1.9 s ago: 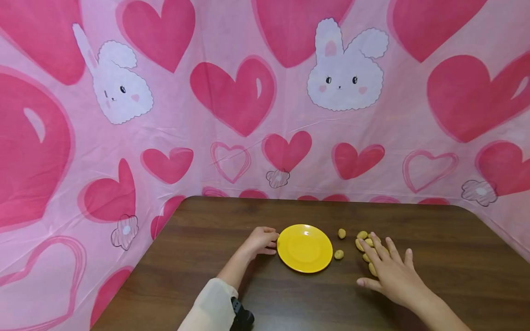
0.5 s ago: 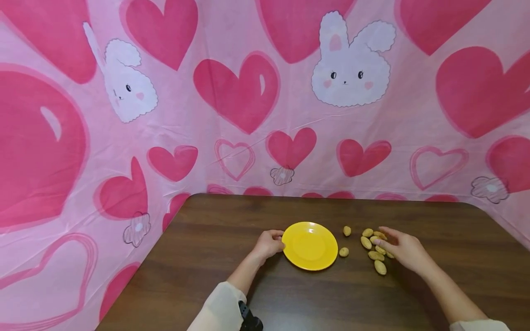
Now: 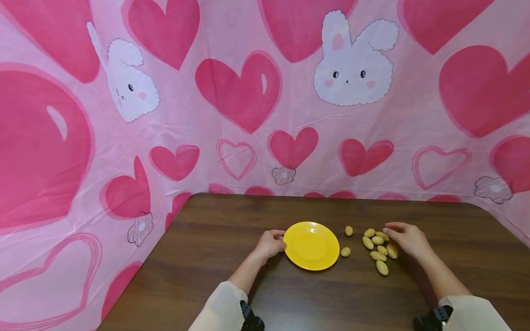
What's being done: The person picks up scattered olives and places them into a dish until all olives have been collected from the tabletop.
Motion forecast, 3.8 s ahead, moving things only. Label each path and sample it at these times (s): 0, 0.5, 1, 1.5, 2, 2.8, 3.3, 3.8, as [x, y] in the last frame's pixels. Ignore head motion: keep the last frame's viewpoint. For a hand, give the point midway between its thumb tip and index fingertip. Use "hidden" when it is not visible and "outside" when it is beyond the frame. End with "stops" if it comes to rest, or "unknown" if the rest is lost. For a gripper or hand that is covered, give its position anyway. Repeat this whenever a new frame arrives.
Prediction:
yellow-green olive: [382, 236] [381, 235] [381, 234] [382, 229] [372, 227] [350, 226] [332, 226] [320, 227]
right hand: [388, 229] [389, 237] [388, 237] [389, 232] [379, 229] [356, 229] [338, 229] [325, 231]

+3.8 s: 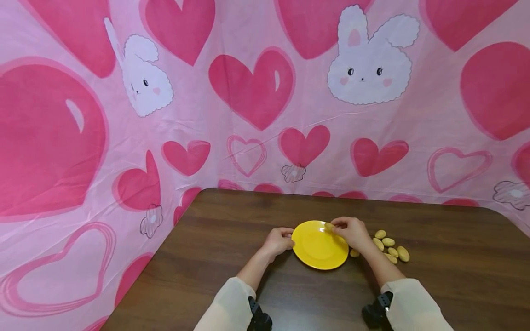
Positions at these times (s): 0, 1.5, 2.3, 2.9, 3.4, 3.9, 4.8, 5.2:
yellow-green olive: [330, 227] [315, 230] stops
right hand: [334, 231] [321, 232] [347, 227] [378, 228] [387, 233] [386, 236] [381, 233] [380, 234]

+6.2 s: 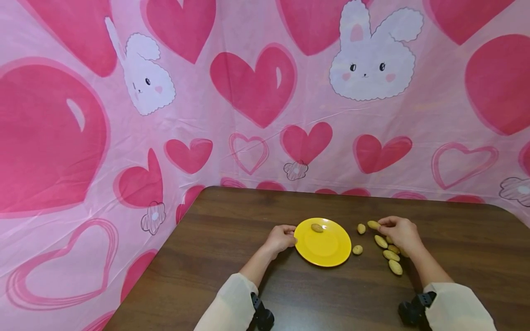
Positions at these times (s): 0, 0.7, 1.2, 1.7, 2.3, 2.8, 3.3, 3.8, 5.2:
yellow-green olive: [373, 224] [365, 224] [350, 227] [334, 229] [320, 230] [313, 233] stops
right hand: [381, 229] [372, 228] [357, 231] [341, 232] [326, 234] [318, 236] [318, 237] [322, 236] [367, 230]

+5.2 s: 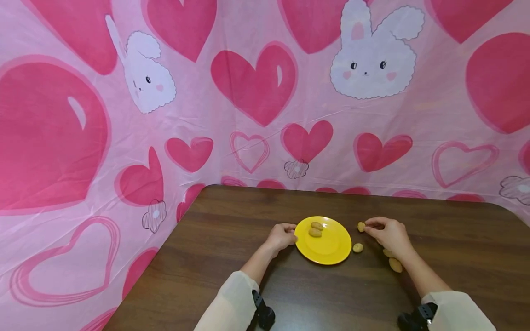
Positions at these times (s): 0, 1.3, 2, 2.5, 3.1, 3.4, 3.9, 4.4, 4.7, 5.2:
large yellow-green olive: hidden [404, 248] [402, 248] [402, 246] [400, 240] [392, 236] [377, 232] [362, 228] [354, 228] [341, 227]
right hand: [367, 229] [410, 246] [407, 249] [408, 248] [406, 241] [399, 238] [384, 235] [366, 231] [358, 230] [346, 229]

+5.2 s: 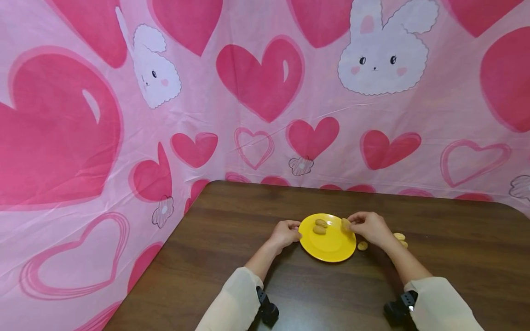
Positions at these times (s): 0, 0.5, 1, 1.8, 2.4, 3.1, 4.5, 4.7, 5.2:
large yellow-green olive: [346, 225] [334, 225] stops
right hand: [351, 228] [337, 228] [336, 230] [336, 227] [347, 222] [370, 219] [368, 226] stops

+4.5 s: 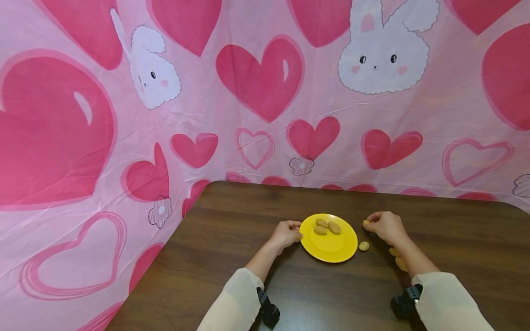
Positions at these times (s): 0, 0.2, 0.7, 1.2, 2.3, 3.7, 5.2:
small yellow-green olive: [366, 224] [366, 224] [364, 223] [358, 223] [333, 226] [314, 239] [314, 239]
right hand: [369, 227] [369, 226] [367, 226] [360, 225] [335, 231] [313, 240] [336, 232]

